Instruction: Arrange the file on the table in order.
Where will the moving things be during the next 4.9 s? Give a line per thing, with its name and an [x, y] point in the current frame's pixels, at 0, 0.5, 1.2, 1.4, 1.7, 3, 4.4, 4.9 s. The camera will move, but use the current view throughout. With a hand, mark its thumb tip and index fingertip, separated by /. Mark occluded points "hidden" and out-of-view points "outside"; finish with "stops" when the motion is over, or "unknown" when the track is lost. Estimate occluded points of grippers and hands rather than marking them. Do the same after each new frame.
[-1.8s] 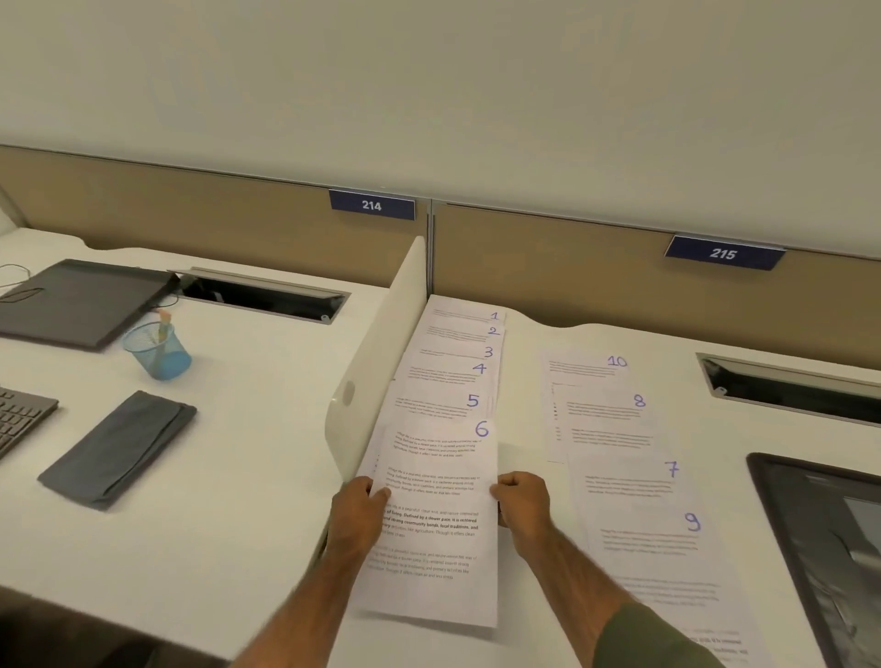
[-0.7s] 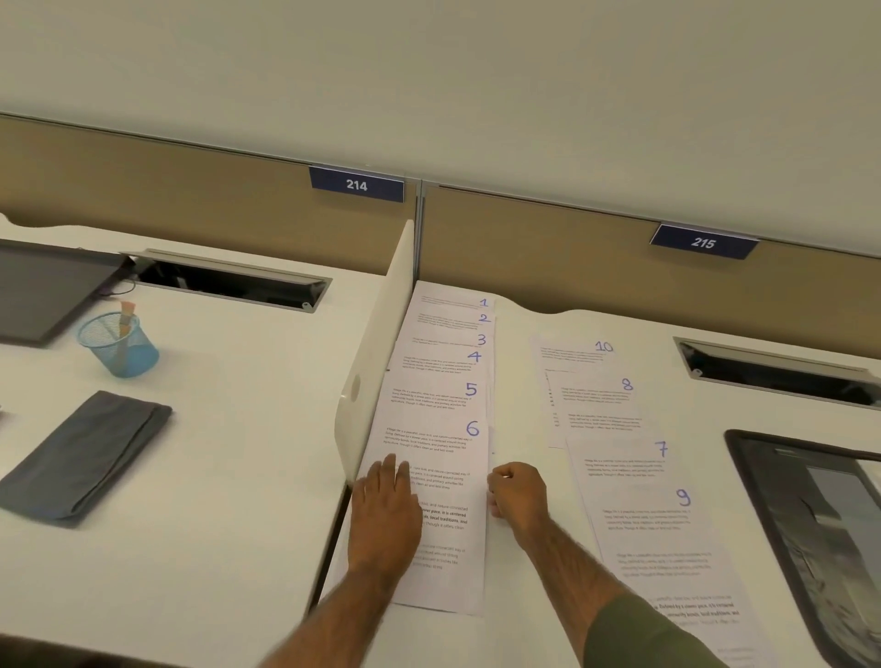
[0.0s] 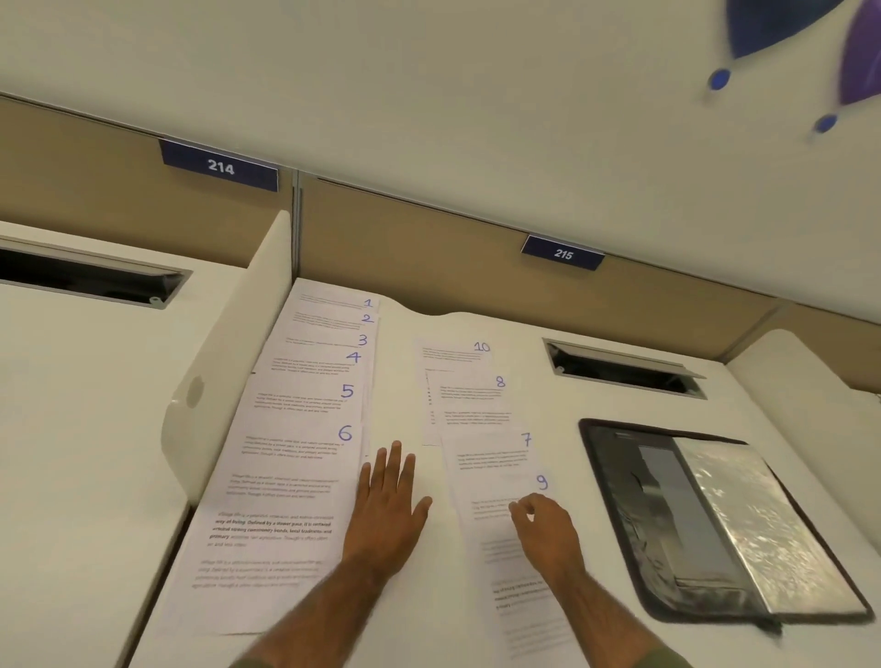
printed sheet numbered 7: [490, 456] [490, 456] [490, 456] [490, 456] [517, 466] [612, 473] [438, 368] [437, 364]
left hand: [423, 492]/[406, 461] [511, 499]/[481, 457] [516, 453]/[483, 416] [532, 451]/[501, 415] [532, 453]/[503, 416] [534, 444]/[505, 416] [401, 343]/[407, 351] [400, 339]/[399, 344]
right hand: [515, 504]/[514, 514] [563, 480]/[566, 463] [549, 453]/[552, 429] [572, 444]/[568, 427] [575, 435]/[575, 432] [674, 458]/[672, 462] [492, 386]/[488, 374] [483, 375]/[481, 369]

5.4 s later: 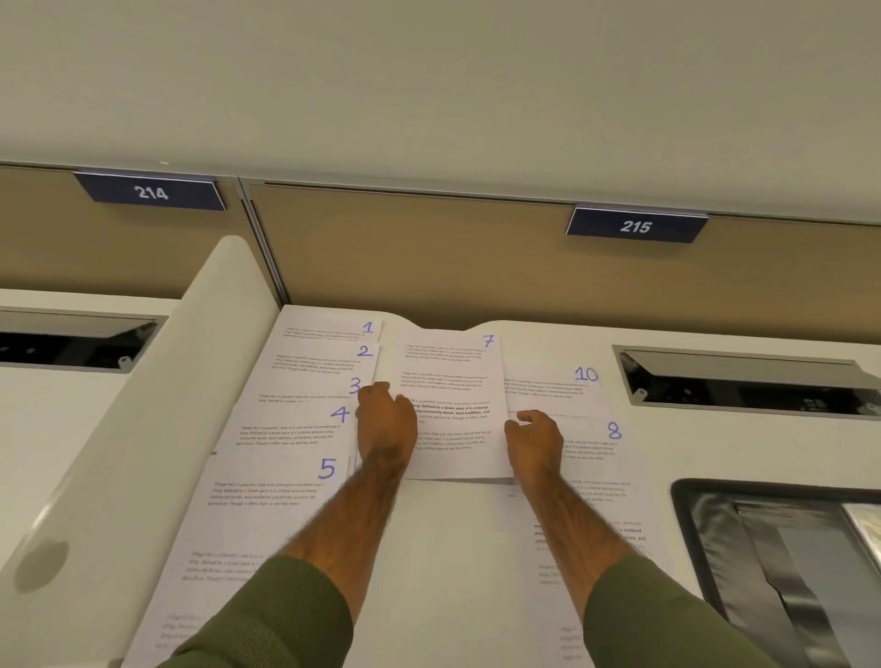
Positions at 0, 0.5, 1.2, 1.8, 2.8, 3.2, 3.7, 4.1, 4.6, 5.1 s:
printed sheet numbered 7: [452, 405] [446, 342] stops
printed sheet numbered 8: [592, 489] [592, 489] [592, 489] [592, 489] [637, 502] [717, 449] [528, 428] [465, 430] [449, 436] [445, 438]
left hand: [398, 395]/[386, 387] [550, 600]/[515, 534] [616, 612]/[569, 529] [602, 599]/[560, 526] [586, 570]/[543, 513] [560, 480]/[531, 452] [426, 440]/[434, 444] [377, 430]/[385, 433] [376, 434]/[382, 440] [372, 436]/[368, 427]
right hand: [515, 424]/[521, 416] [634, 529]/[625, 510] [682, 580]/[708, 523] [608, 475]/[632, 419] [693, 485]/[683, 491] [798, 430]/[781, 437] [598, 411]/[587, 406] [517, 490]/[523, 495] [503, 478]/[511, 483] [502, 463]/[508, 488]

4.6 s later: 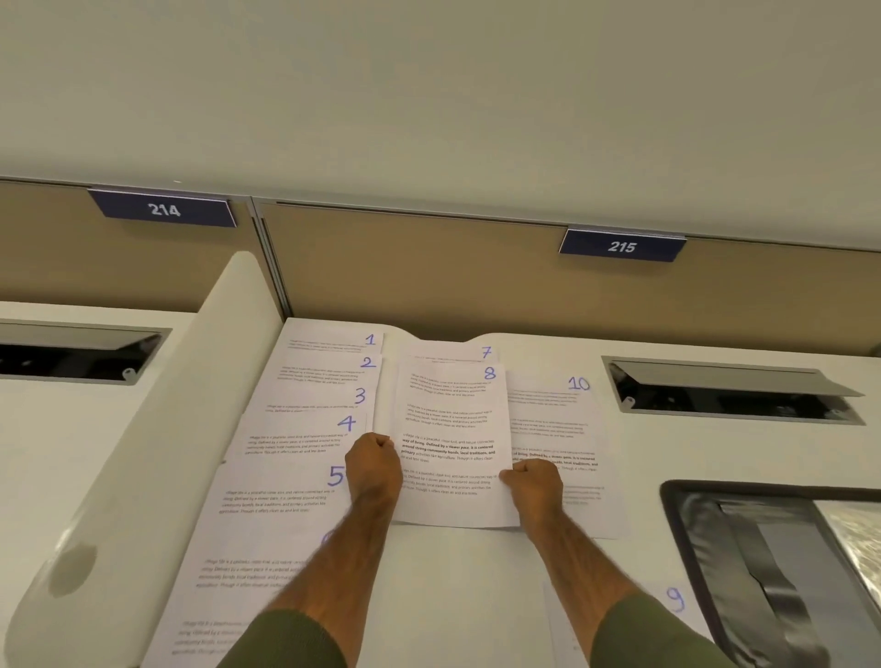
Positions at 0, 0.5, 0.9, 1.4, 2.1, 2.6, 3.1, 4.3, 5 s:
printed sheet numbered 8: [452, 443] [447, 445] [443, 377] stops
printed sheet numbered 9: [663, 609] [663, 609] [663, 609] [663, 609] outside outside [488, 540] [451, 473] [434, 468]
left hand: [383, 442]/[388, 448] [380, 444]/[375, 436] [457, 546]/[447, 508] outside/[571, 610] outside/[581, 617] [582, 646]/[537, 607] [418, 536]/[418, 552] [382, 463]/[376, 450] [498, 517]/[465, 468]
right hand: [504, 483]/[512, 487] [502, 468]/[509, 492] [584, 522]/[587, 556] [662, 661]/[681, 581] outside/[716, 631] [733, 659]/outside [557, 553]/[556, 549] [502, 490]/[507, 500] [537, 535]/[555, 522]

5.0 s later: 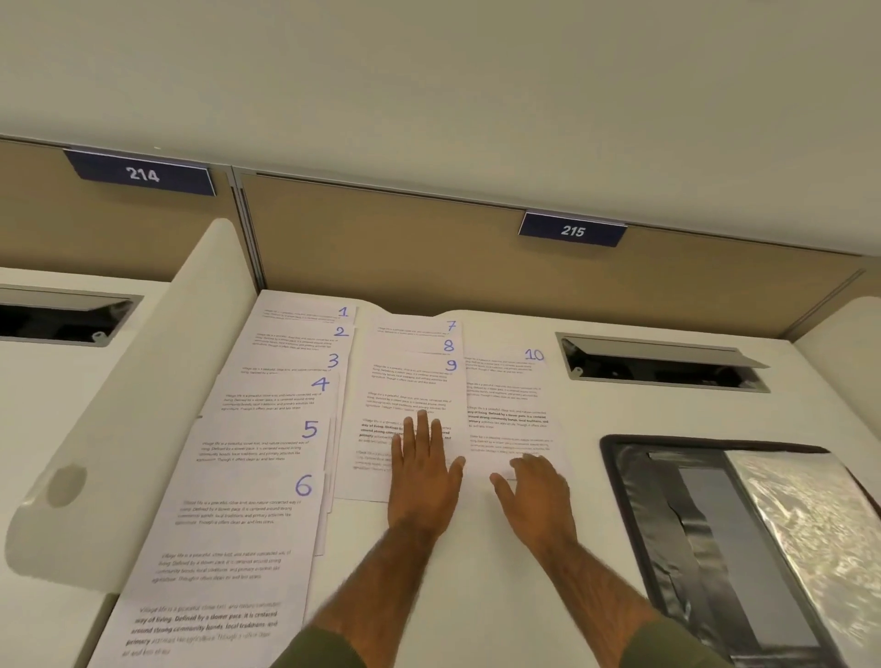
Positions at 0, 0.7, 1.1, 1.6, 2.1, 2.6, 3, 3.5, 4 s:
printed sheet numbered 10: [509, 413] [509, 413] [509, 413] [516, 407] [525, 406] [581, 409] [466, 449] [423, 461] [423, 462]
left hand: [461, 450]/[433, 415] [556, 456]/[530, 416] [560, 456]/[536, 414] [561, 454]/[537, 412] [565, 456]/[544, 414] [514, 426]/[495, 411] [401, 449]/[394, 434] [360, 454]/[355, 441] [390, 442]/[377, 412]
right hand: [495, 471]/[512, 463] [541, 393]/[559, 365] [527, 377]/[544, 343] [537, 353]/[546, 338] [567, 407]/[567, 413] [628, 413]/[625, 423] [518, 456]/[534, 466] [480, 467]/[479, 466] [475, 447]/[483, 435]

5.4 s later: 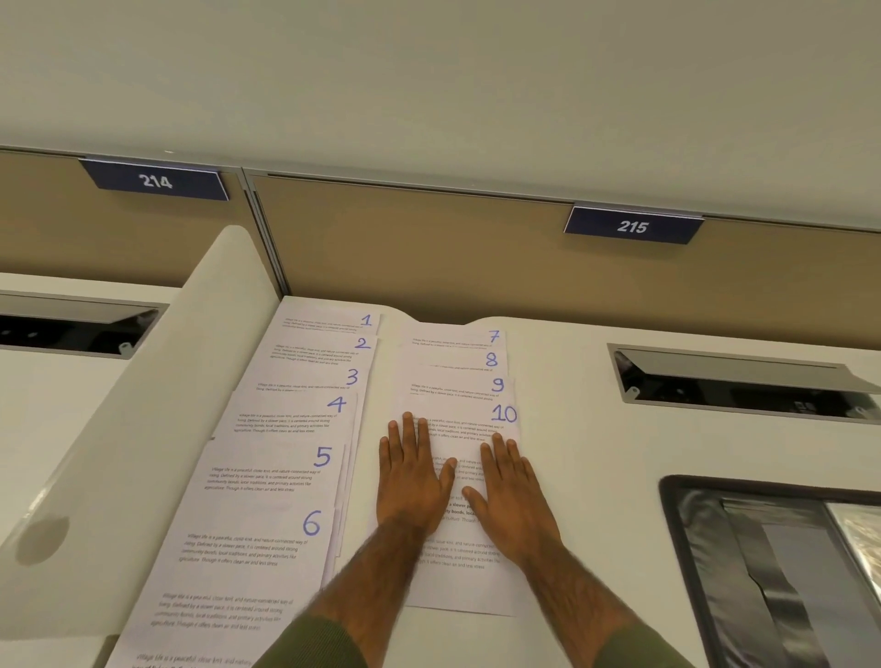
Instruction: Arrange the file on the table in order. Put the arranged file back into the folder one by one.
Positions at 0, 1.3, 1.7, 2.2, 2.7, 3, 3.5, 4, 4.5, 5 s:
black zip folder with plastic sleeves: [798, 578] [798, 578] [798, 578] [798, 578] [798, 578] [790, 618] [780, 610] [769, 607] [802, 622] [824, 621]
left hand: [450, 457]/[415, 415] [511, 537]/[463, 484] [590, 600]/[534, 532] outside/[721, 634] outside/[861, 642] outside/[828, 645] outside/[786, 625] outside/[735, 602] outside/[754, 616] outside/[753, 625]
right hand: [473, 487]/[488, 437] [537, 560]/[558, 514] [644, 611]/[658, 564] outside outside outside outside outside outside outside

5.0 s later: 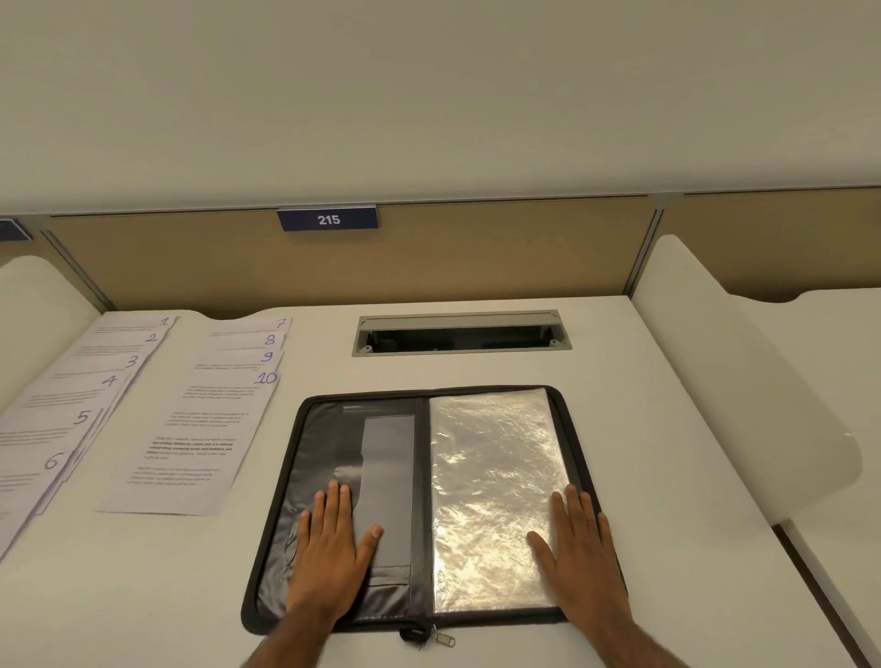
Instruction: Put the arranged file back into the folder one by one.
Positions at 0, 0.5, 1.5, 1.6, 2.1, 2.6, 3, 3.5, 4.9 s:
left hand: [375, 528]/[339, 485] [342, 533]/[301, 491] [0, 558]/outside outside outside outside [19, 387]/[33, 366] [53, 395]/[56, 372] [66, 402]/[54, 374]
right hand: [538, 532]/[560, 491] [480, 521]/[503, 476] [95, 531]/[140, 461] [82, 526]/[126, 454] [65, 486]/[117, 430] [72, 438]/[130, 410] [80, 376]/[131, 350] [129, 331]/[156, 317] [148, 336]/[146, 338]

